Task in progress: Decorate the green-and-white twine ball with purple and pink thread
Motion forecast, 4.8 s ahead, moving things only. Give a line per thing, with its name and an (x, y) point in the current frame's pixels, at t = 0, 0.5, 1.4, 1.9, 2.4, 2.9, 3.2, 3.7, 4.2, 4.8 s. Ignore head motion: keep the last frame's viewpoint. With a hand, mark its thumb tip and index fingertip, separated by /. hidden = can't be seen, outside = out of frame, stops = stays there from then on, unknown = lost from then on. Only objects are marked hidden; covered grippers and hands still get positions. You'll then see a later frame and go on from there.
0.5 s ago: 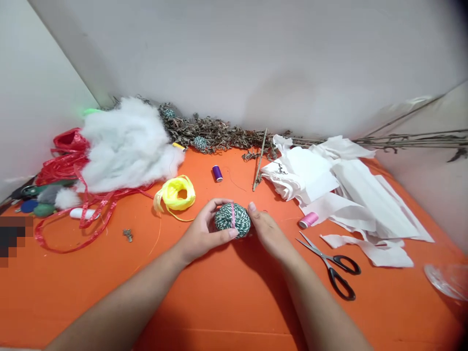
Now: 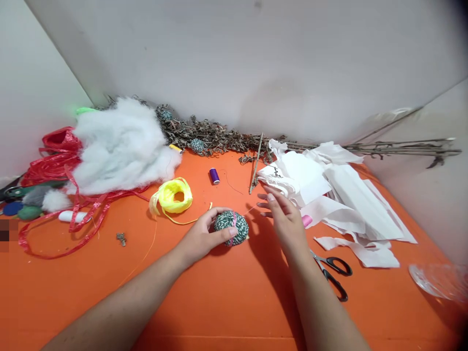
green-and-white twine ball: (231, 227) (214, 214) (234, 238) (236, 234) (237, 234) (236, 239) (237, 243) (240, 245) stops
left hand: (237, 228)/(232, 214) (205, 198)/(220, 206) (241, 244)/(238, 209) (243, 245)/(237, 212) (244, 248)/(236, 211) (243, 248)/(240, 215) (247, 258)/(242, 217) (247, 270)/(245, 226) (248, 266)/(245, 229) (247, 258)/(244, 233)
right hand: (268, 195)/(263, 188) (322, 197)/(325, 197) (243, 218)/(237, 218) (247, 213)/(243, 216) (245, 215)/(239, 216) (242, 217)/(239, 220) (246, 214)/(243, 217) (251, 209)/(248, 213) (251, 209)/(247, 212) (246, 211)/(242, 219)

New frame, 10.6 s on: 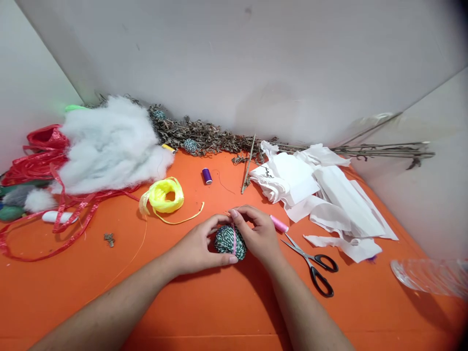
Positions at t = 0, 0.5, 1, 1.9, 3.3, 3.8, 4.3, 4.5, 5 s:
green-and-white twine ball: (230, 243) (231, 243) (234, 252) (235, 252) (233, 249) stops
left hand: (237, 259)/(235, 224) (234, 266)/(237, 229) (231, 270)/(243, 240) (240, 273)/(241, 237) (239, 265)/(239, 232) (239, 274)/(241, 232) (240, 263)/(238, 229) (240, 272)/(239, 233) (240, 275)/(241, 233)
right hand: (232, 213)/(230, 218) (233, 211)/(230, 216) (235, 211)/(232, 216) (242, 206)/(237, 210) (236, 209)/(233, 214) (238, 208)/(234, 214) stops

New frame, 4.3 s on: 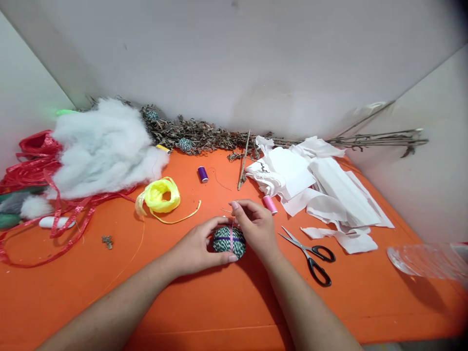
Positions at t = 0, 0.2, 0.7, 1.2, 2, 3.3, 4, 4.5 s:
left hand: (236, 258)/(234, 225) (237, 266)/(236, 228) (237, 270)/(237, 229) (236, 270)/(232, 211) (239, 260)/(233, 225) (239, 271)/(234, 225) (238, 269)/(235, 229) (240, 263)/(236, 230)

